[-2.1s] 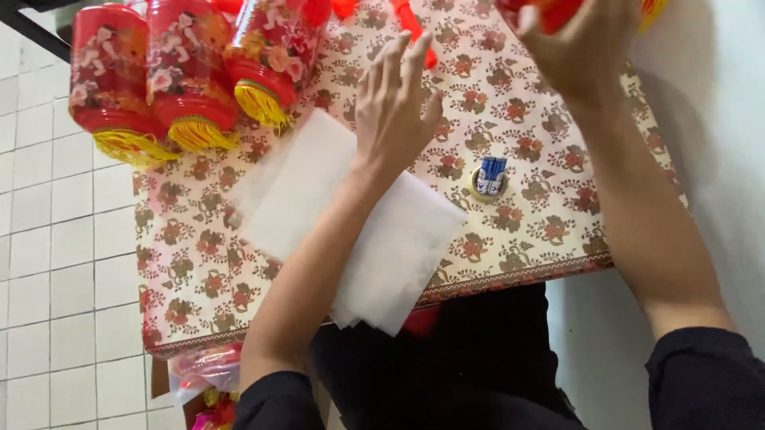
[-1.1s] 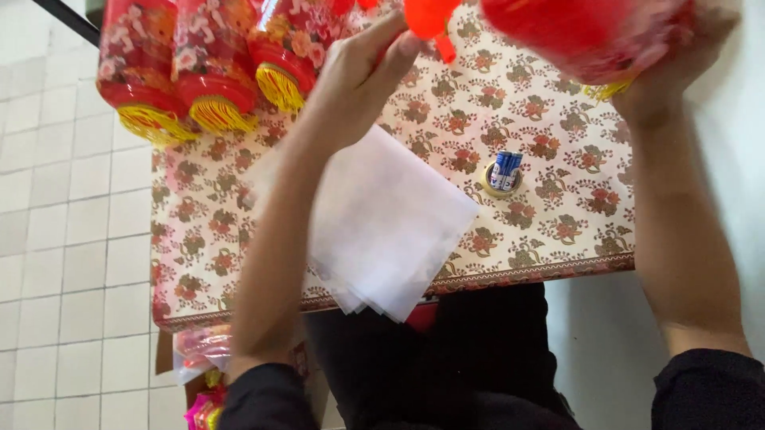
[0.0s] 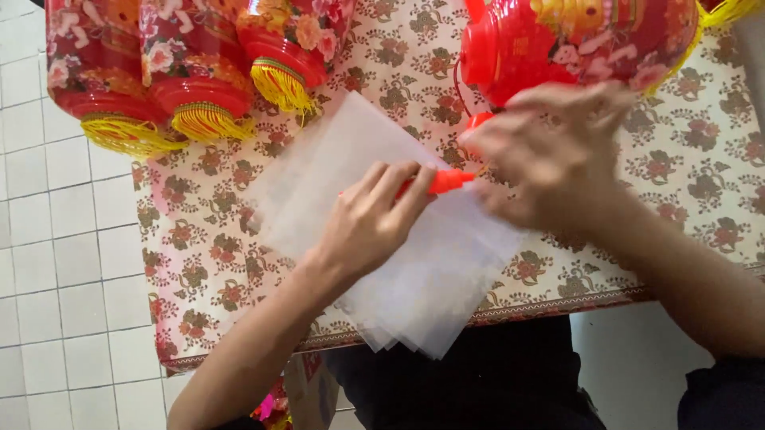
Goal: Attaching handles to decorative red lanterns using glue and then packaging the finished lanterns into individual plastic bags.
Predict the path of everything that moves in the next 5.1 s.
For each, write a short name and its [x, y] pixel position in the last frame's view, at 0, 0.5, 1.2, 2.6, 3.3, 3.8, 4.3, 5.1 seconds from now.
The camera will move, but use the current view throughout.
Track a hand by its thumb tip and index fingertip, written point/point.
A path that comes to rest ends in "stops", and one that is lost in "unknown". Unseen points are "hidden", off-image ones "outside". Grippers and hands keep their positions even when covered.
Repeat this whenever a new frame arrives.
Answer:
red plastic lantern handle tube: [406, 188] [402, 208] [418, 202] [420, 208] [420, 206] [419, 204] stops
red pointed handle cap: [454, 179] [464, 191] [467, 188] [475, 188] [478, 186] stops
left hand: [434, 187]/[429, 165] [445, 202]/[442, 185] [463, 229]/[430, 189] [465, 227]/[424, 193] [464, 227]/[433, 183] [451, 215]/[427, 180] [456, 212]/[433, 167] [450, 215]/[425, 183]
right hand: [472, 169]/[471, 139] [461, 214]/[468, 188] [464, 204]/[477, 181] [469, 207]/[472, 181] [472, 204]/[474, 179] [475, 202]/[476, 176] [474, 197]/[475, 174] [471, 192]/[475, 168]

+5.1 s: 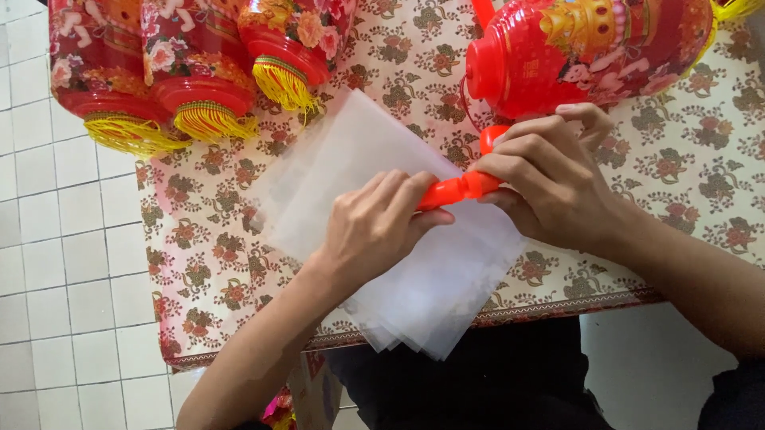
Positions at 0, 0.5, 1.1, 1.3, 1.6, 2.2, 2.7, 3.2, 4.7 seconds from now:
red plastic lantern handle tube: [421, 197] [416, 205] [420, 197] [423, 197] [426, 197] [436, 199] [438, 198] [438, 197] [449, 219]
red pointed handle cap: [480, 184] [449, 196] [470, 199] [470, 199] [470, 199] [470, 199] [470, 199] [470, 199] hidden
blue and white battery: hidden hidden [556, 183] [556, 184] [555, 182] [528, 169] [516, 204] [508, 212] [472, 231]
left hand: [452, 216]/[427, 183] [407, 193]/[429, 187] [432, 198]/[428, 184] [434, 201]/[430, 184] [445, 205]/[433, 186] [457, 210]/[442, 189] [454, 209]/[445, 186] [451, 206]/[449, 185] [462, 236]/[467, 203]
right hand: [474, 192]/[478, 167] [448, 197]/[449, 183] [565, 204]/[547, 150] [558, 190]/[561, 160] [558, 190]/[574, 162] [530, 176]/[542, 152] [515, 222]/[544, 216] [505, 227]/[532, 231] [486, 231]/[477, 238]

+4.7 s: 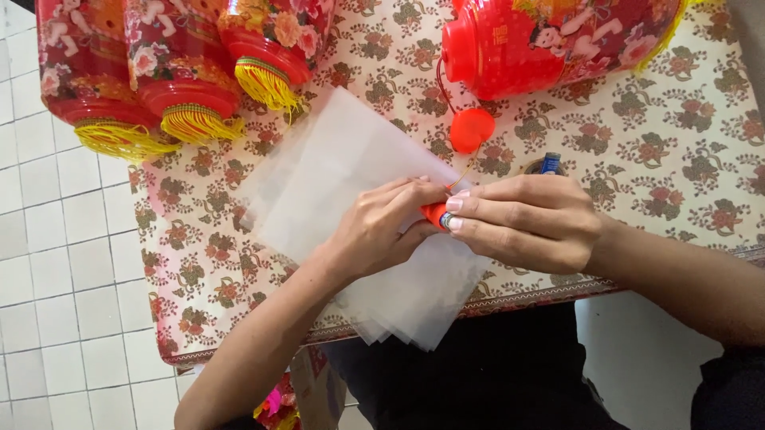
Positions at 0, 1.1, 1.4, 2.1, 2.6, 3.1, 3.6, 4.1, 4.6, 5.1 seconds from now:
red plastic lantern handle tube: [433, 213] [433, 209] [433, 208] [432, 206] [422, 201] [402, 193] [406, 201] [414, 198] stops
red pointed handle cap: hidden hidden hidden hidden hidden [432, 208] [451, 194] [442, 194] [444, 196] [450, 188]
blue and white battery: [550, 165] [548, 179] [544, 173] [472, 213] [442, 202] [421, 185] hidden hidden hidden hidden
left hand: [446, 228]/[450, 196] [439, 218]/[439, 195] [443, 218]/[439, 194] [447, 218]/[439, 192] [438, 218]/[431, 188] [425, 199]/[426, 169] [433, 198]/[423, 193] [431, 206]/[436, 194] [435, 204]/[434, 175] [433, 202]/[437, 182]
right hand: [462, 221]/[454, 228] [547, 179]/[544, 145] [554, 178]/[553, 153] [492, 221]/[505, 223] [466, 208]/[454, 200] [432, 203]/[426, 195] [446, 201]/[438, 187] [445, 199]/[433, 200] [444, 200]/[439, 189] [452, 192]/[438, 196]

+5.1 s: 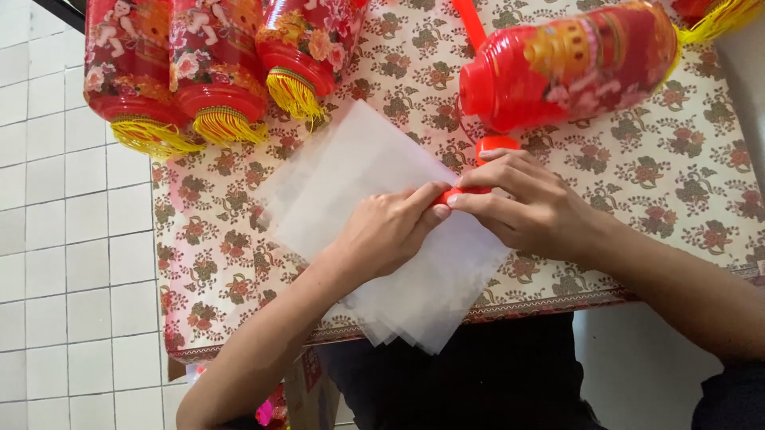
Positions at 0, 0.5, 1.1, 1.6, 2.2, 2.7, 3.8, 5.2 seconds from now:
left hand: [445, 209]/[448, 191] [445, 201]/[446, 179] [447, 207]/[446, 190] [456, 219]/[439, 193] [450, 206]/[445, 182] stops
right hand: [463, 199]/[451, 201] [460, 202]/[455, 185] [454, 206]/[449, 189] [460, 206]/[456, 189] [458, 206]/[454, 185] [459, 208]/[451, 183] [459, 204]/[466, 181] [458, 204]/[476, 181]

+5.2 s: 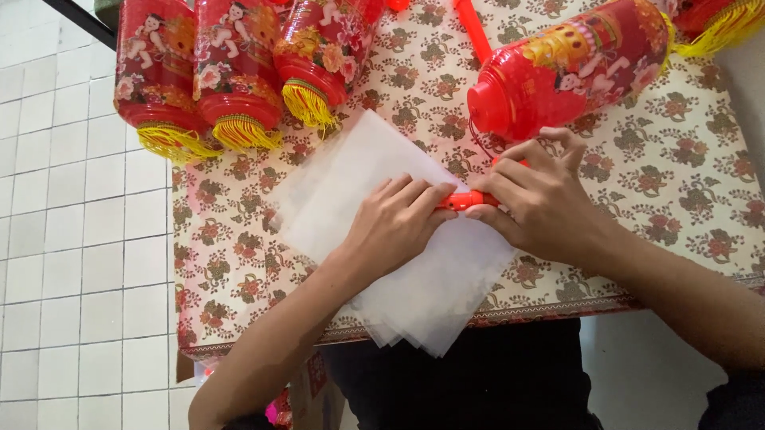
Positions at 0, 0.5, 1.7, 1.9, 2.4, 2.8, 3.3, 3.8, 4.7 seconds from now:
red decorated lantern with yellow tassel: [571, 69] [571, 69] [571, 69] [573, 81] [576, 85] [480, 155] [490, 140] [489, 143] [496, 137]
red plastic lantern handle tube: [445, 202] [445, 199] [421, 163] [387, 143] [362, 145] [364, 139] [369, 146] [372, 155] [384, 167]
red pointed handle cap: [479, 199] [479, 193] [452, 151] [402, 117] [365, 109] [363, 100] [372, 112] [379, 119] [393, 115]
left hand: [457, 212]/[451, 189] [457, 212]/[452, 186] [403, 167]/[422, 146] [376, 156]/[391, 133] [365, 163]/[355, 112] [361, 158]/[358, 108] [362, 161]/[386, 134] [363, 169]/[390, 139] [375, 173]/[392, 130]
right hand: [463, 208]/[481, 187] [464, 202]/[473, 177] [555, 147]/[547, 82] [559, 157]/[580, 35] [588, 117]/[669, 5] [569, 116]/[477, 123] [568, 116]/[484, 120] [565, 121]/[487, 122] [566, 111]/[482, 110]

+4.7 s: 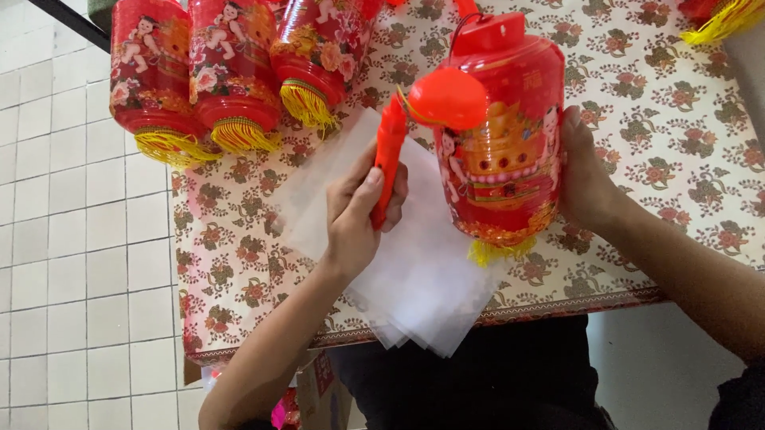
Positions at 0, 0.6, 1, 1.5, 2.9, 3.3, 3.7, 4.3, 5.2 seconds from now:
red decorated lantern with yellow tassel: [502, 135] [505, 134] [509, 128] [530, 141] [435, 202] [431, 201] [413, 188] [420, 171] [400, 114]
red plastic lantern handle tube: [386, 167] [380, 161] [363, 170] [378, 143] [344, 169] [342, 168] [310, 151] [341, 162] [335, 139]
red pointed handle cap: [394, 113] [387, 118] [361, 125] [378, 127] [325, 147] [324, 148] [285, 126] [305, 127] [321, 117]
left hand: [377, 174]/[393, 129] [370, 168]/[382, 128] [344, 153]/[387, 146] [381, 183]/[400, 166] [418, 220]/[375, 150] [413, 220]/[370, 151] [333, 176]/[352, 144] [365, 156]/[366, 145] [349, 149]/[357, 122]
right hand: [573, 105]/[485, 106] [581, 103]/[494, 97] [580, 110]/[489, 106] [508, 175]/[611, 91] [442, 128]/[456, 112] [456, 111]/[461, 115] [507, 79]/[514, 112] [455, 190]/[433, 120] [514, 155]/[469, 144]

